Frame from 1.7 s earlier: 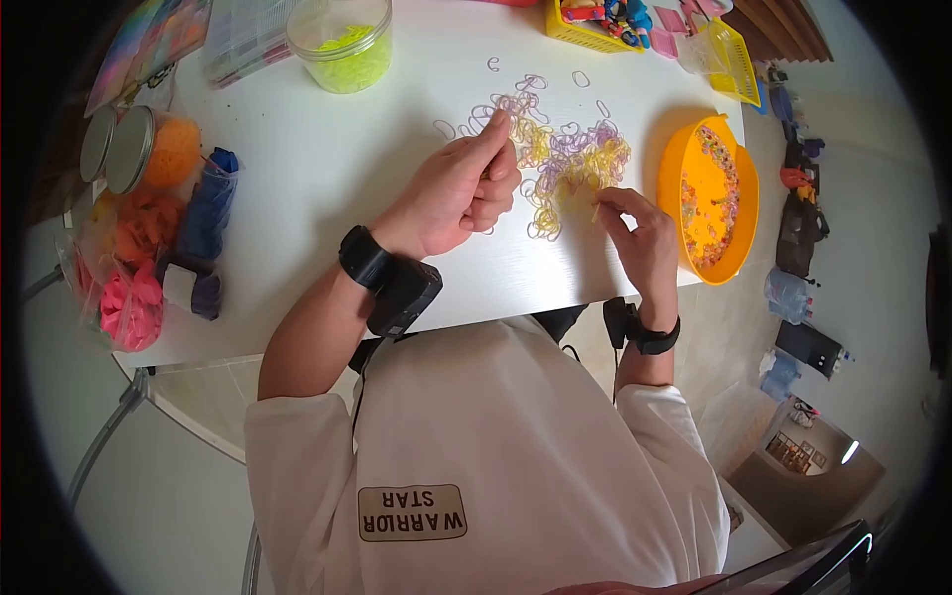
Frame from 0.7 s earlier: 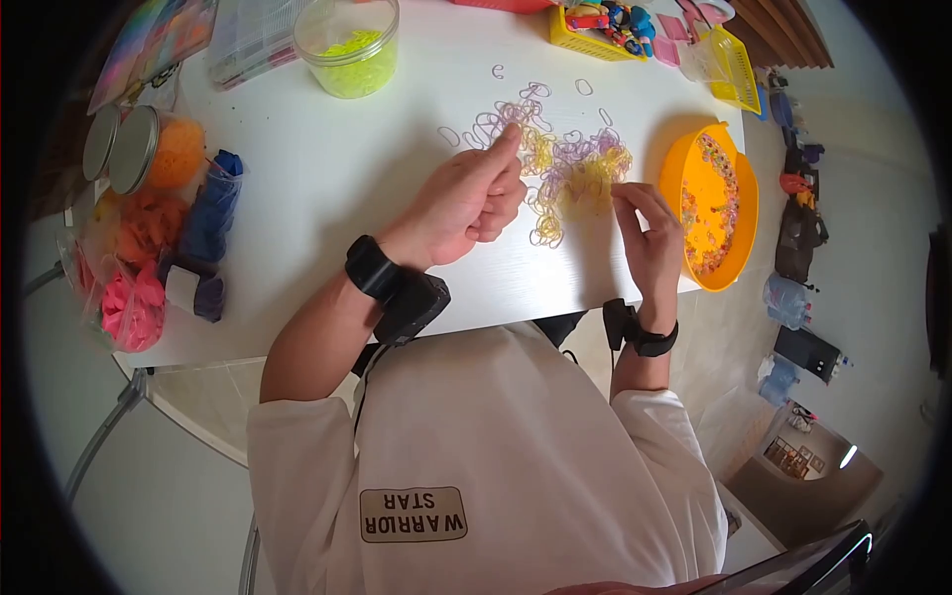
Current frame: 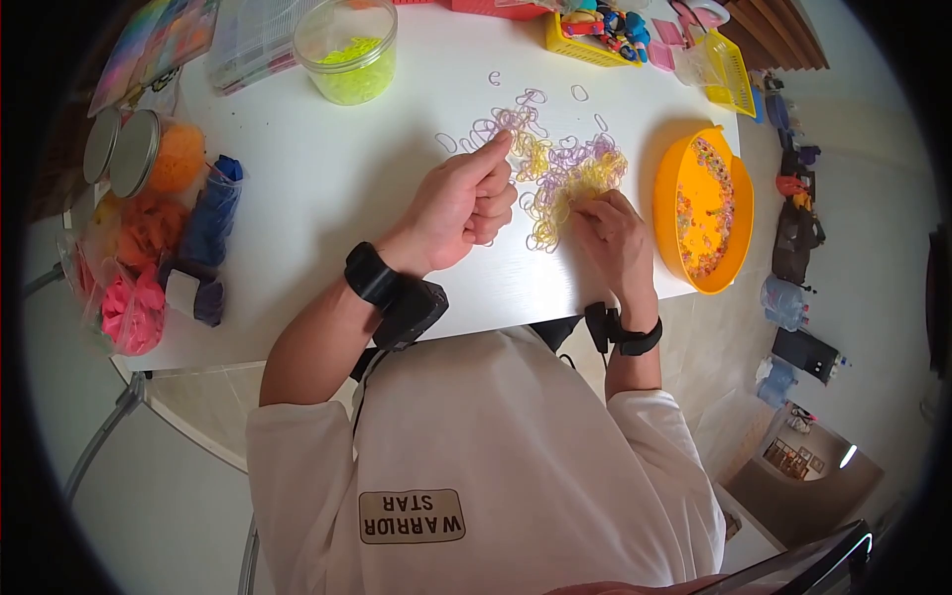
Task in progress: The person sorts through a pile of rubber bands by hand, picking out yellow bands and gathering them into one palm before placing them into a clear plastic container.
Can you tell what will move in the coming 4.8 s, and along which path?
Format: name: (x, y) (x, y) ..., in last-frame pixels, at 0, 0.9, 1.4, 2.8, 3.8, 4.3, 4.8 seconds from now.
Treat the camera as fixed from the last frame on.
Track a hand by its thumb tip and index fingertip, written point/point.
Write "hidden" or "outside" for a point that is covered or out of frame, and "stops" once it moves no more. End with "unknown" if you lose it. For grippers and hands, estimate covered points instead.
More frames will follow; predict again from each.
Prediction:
left hand: (500, 133)/(465, 190) (524, 165)/(536, 201) (512, 144)/(490, 193) (522, 157)/(521, 207) (544, 189)/(548, 217) (528, 166)/(519, 206) (531, 170)/(547, 193)
right hand: (577, 220)/(577, 209) (533, 229)/(533, 203) (583, 227)/(581, 211) (575, 235)/(576, 218) (539, 232)/(531, 204) (575, 226)/(573, 203) (559, 244)/(556, 229)

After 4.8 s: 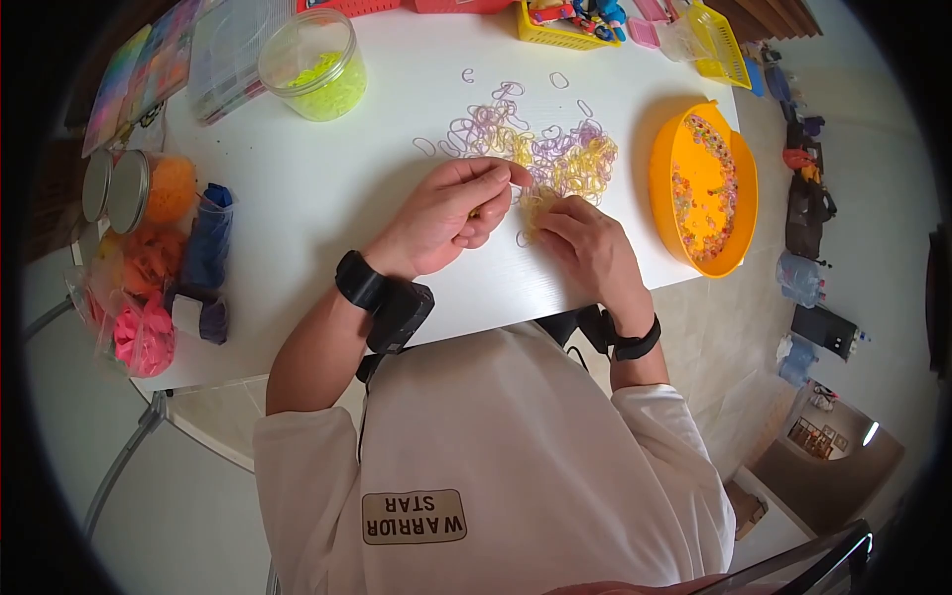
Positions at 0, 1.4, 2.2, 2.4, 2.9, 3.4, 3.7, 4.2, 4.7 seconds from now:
yellow rubber band: hidden hidden hidden (546, 229) (557, 212) hidden hidden hidden hidden
yellow rubber band: hidden hidden hidden hidden hidden hidden hidden (540, 243) (573, 224)
left hand: (504, 166)/(524, 188) (505, 170)/(524, 209) (480, 136)/(460, 200) (473, 133)/(458, 202) (486, 143)/(485, 206) (510, 167)/(500, 216) (479, 136)/(451, 196) (482, 138)/(454, 195) (491, 149)/(466, 201)
right hand: (548, 238)/(543, 223) (545, 219)/(542, 202) (552, 239)/(554, 227) (558, 232)/(562, 220) (563, 227)/(568, 214) (533, 225)/(528, 206) (551, 244)/(548, 231) (547, 247)/(548, 236) (571, 229)/(567, 220)

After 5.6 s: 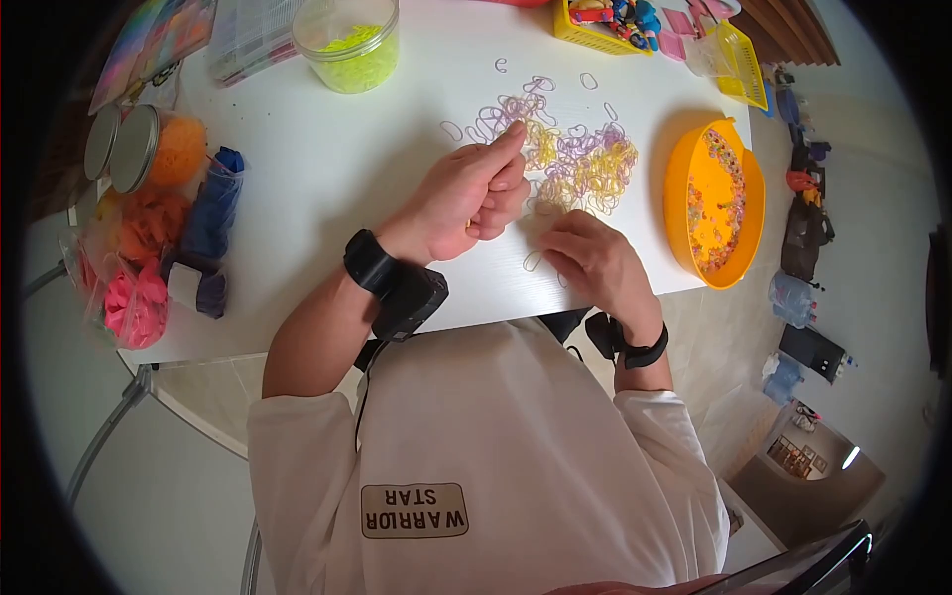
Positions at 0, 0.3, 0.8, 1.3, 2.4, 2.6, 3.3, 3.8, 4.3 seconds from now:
bunch of yellow rubber bands: hidden hidden (493, 201) (504, 212) hidden hidden (511, 215) (502, 202) (492, 188)
left hand: (514, 124)/(487, 183) (513, 123)/(488, 180) (515, 135)/(511, 184) (522, 155)/(544, 180) (504, 116)/(488, 166) (513, 123)/(498, 170) (540, 169)/(548, 200) (533, 151)/(518, 193) (520, 138)/(510, 173)
right hand: (553, 255)/(548, 241) (545, 263)/(541, 252) (554, 246)/(555, 233) (530, 241)/(533, 199) (550, 231)/(549, 217) (548, 230)/(546, 217) (569, 217)/(571, 204) (565, 219)/(564, 202) (541, 238)/(544, 225)

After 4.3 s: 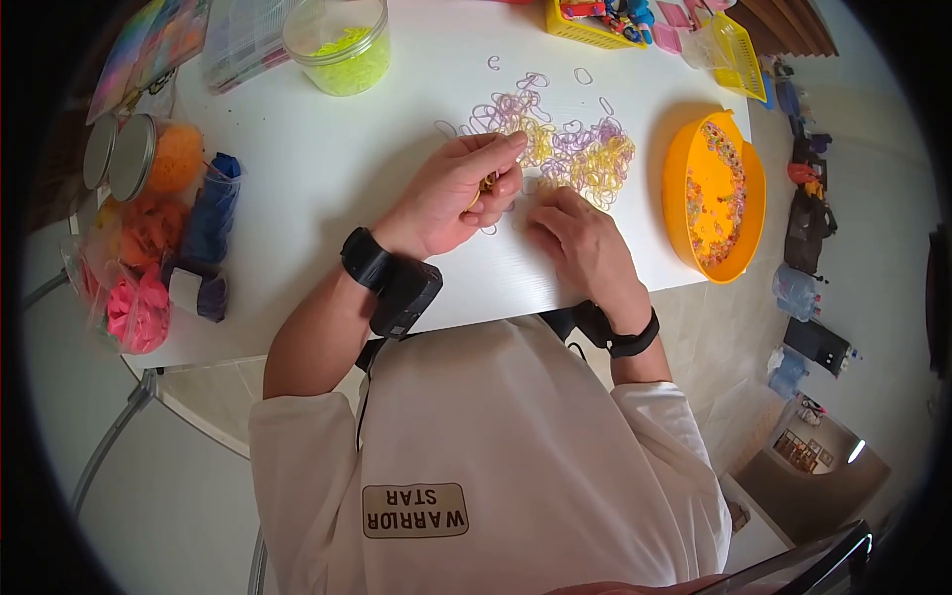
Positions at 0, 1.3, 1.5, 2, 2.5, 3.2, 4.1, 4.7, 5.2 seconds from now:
bunch of yellow rubber bands: (485, 186) (505, 213) (506, 213) (501, 211) hidden hidden (500, 214) (501, 217) (497, 203)
yellow rubber band: hidden hidden hidden hidden hidden (600, 219) (521, 207) hidden hidden
left hand: (513, 135)/(502, 170) (529, 154)/(531, 200) (528, 156)/(527, 201) (529, 160)/(544, 195) (521, 138)/(505, 191) (517, 134)/(505, 183) (526, 166)/(535, 197) (533, 169)/(541, 197) (519, 140)/(512, 182)
right hand: (537, 235)/(540, 222) (534, 213)/(529, 192) (534, 202)/(533, 186) (525, 207)/(539, 186) (615, 201)/(616, 191) (601, 237)/(602, 228) (535, 226)/(532, 200) (514, 221)/(533, 176) (611, 214)/(611, 205)

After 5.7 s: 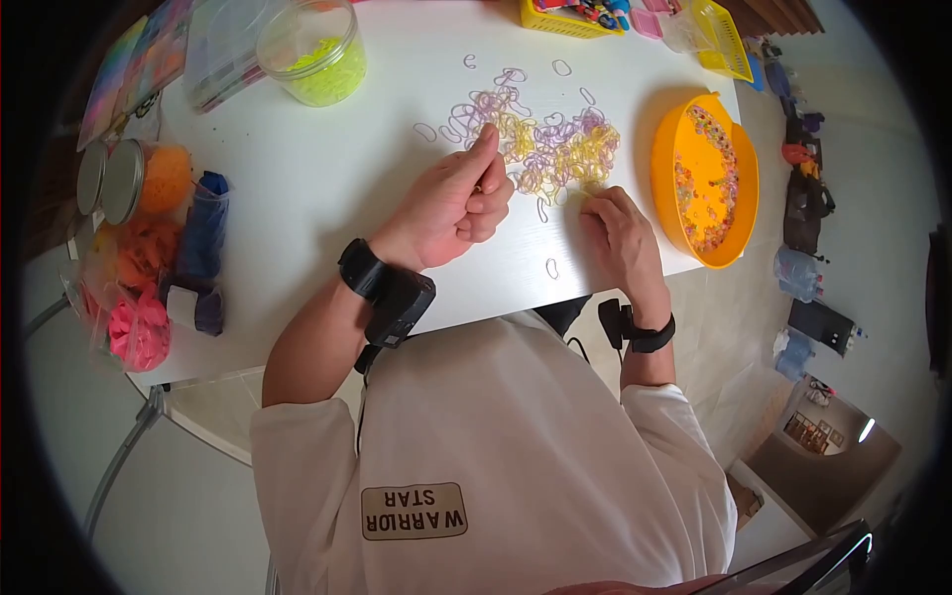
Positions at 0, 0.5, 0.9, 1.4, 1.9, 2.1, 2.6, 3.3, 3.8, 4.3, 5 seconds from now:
yellow rubber band: hidden hidden hidden hidden hidden hidden hidden (593, 191) (565, 204) hidden hidden
left hand: (485, 129)/(478, 185) (501, 146)/(523, 189) (507, 148)/(505, 198) (499, 133)/(478, 185) (497, 135)/(493, 187) (499, 141)/(513, 185) (507, 146)/(495, 191) (475, 119)/(461, 184) (508, 149)/(507, 202) (517, 158)/(524, 206) (495, 135)/(478, 194)
right hand: (590, 219)/(590, 211) (524, 226)/(526, 208) (545, 217)/(543, 202) (569, 215)/(568, 204) (573, 208)/(571, 198) (524, 225)/(524, 207) (557, 207)/(549, 192) (600, 207)/(595, 195) (568, 213)/(564, 199) (540, 223)/(525, 201) (597, 200)/(593, 190)

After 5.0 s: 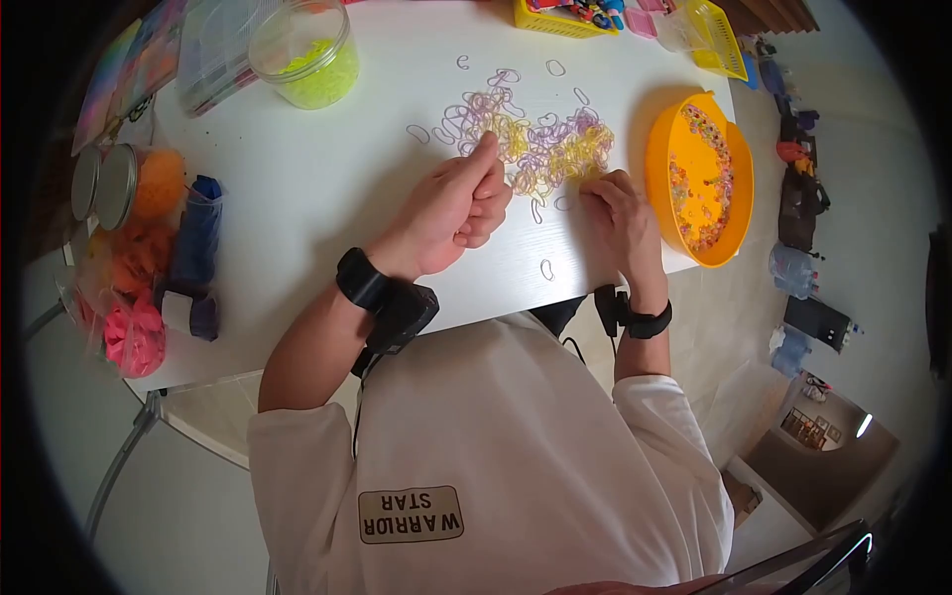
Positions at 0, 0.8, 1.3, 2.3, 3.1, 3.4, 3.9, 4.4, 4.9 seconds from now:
bunch of yellow rubber bands: (485, 212) (484, 211) hidden hidden (500, 224) (498, 226) (493, 231) (490, 225) (491, 223)
small tangle of yellow rubber bands: hidden hidden hidden (597, 202) (531, 210) (541, 213) (538, 225) (530, 226) (539, 208)
left hand: (488, 136)/(472, 196) (501, 143)/(513, 198) (510, 156)/(520, 190) (497, 141)/(470, 194) (524, 173)/(528, 216) (531, 187)/(530, 229) (529, 213)/(533, 231) (520, 210)/(520, 221) (519, 209)/(525, 218)
right hand: (591, 201)/(587, 190) (510, 233)/(501, 213) (605, 191)/(601, 176) (594, 197)/(589, 192) (530, 205)/(529, 191) (537, 207)/(535, 192) (541, 212)/(539, 202) (540, 236)/(536, 220) (549, 218)/(547, 209)

